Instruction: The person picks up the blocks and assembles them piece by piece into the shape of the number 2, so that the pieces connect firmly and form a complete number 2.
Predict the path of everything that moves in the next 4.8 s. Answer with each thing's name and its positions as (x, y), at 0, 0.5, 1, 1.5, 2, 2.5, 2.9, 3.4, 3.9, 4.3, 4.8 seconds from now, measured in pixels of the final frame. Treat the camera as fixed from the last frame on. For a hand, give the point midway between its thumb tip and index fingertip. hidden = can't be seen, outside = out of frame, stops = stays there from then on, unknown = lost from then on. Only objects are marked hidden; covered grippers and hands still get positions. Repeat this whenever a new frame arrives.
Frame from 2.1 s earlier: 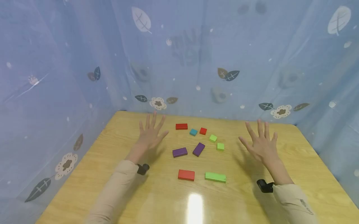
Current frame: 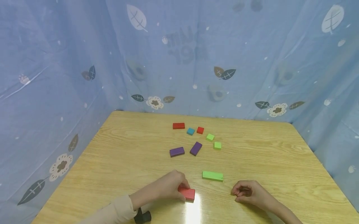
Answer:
red rectangular block: (187, 194) (194, 199) (196, 195) stops
long green block: (213, 176) (213, 176) (213, 176) (213, 176) (214, 175) (221, 181) (221, 187) (220, 196) (216, 197) stops
left hand: (189, 197) (196, 202) stops
right hand: (236, 199) (236, 199) (236, 197) (217, 178) (215, 178) (222, 184) (222, 191) (220, 199) (216, 201) (212, 200) (204, 201)

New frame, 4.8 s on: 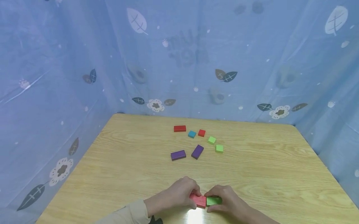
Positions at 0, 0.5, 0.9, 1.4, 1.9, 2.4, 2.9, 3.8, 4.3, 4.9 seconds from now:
purple rectangular block: (178, 155) (178, 155) (178, 155) (178, 155) (179, 154) (181, 153) (184, 159) (197, 180) stops
left hand: (199, 205) (199, 205) (198, 188) (184, 147) (183, 155) (185, 154) (188, 159) (200, 181) (203, 185) (203, 183)

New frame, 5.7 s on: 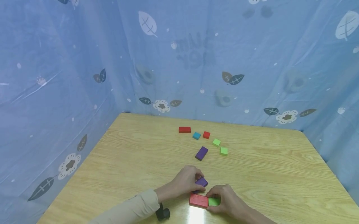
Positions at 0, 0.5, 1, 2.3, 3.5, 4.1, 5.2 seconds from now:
purple rectangular block: (201, 153) (201, 153) (201, 153) (201, 153) (201, 153) (201, 153) (208, 158)
left hand: (206, 186) (202, 186) (201, 199) stops
right hand: (206, 206) (206, 206) (206, 207) (222, 170) (206, 147) (203, 152) (211, 159)

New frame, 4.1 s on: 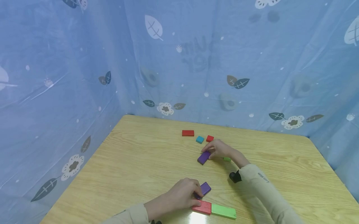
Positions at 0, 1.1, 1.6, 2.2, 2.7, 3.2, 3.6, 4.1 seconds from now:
purple rectangular block: (204, 157) (212, 163) (214, 170) (217, 177) (214, 177) (211, 178) stops
right hand: (206, 156) (215, 163) (217, 171) (220, 177) (217, 177) (214, 178) (213, 177) (211, 176)

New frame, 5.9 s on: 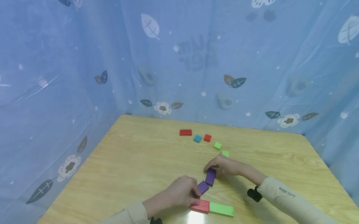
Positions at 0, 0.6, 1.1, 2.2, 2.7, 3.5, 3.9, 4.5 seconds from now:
small green square block: (225, 154) (225, 154) (225, 154) (225, 155) (224, 155) (219, 154) (215, 154) (213, 159)
right hand: (212, 175) (227, 150) (225, 152) (226, 157) (226, 156) (222, 156) (217, 156) (215, 161)

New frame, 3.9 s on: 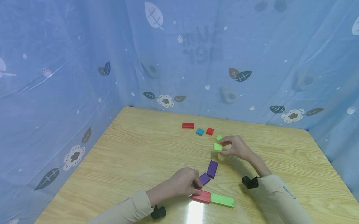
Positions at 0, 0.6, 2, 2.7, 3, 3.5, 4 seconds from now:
small green square block: (218, 147) (215, 152) (214, 155) stops
right hand: (219, 149) (217, 154) (216, 156) stops

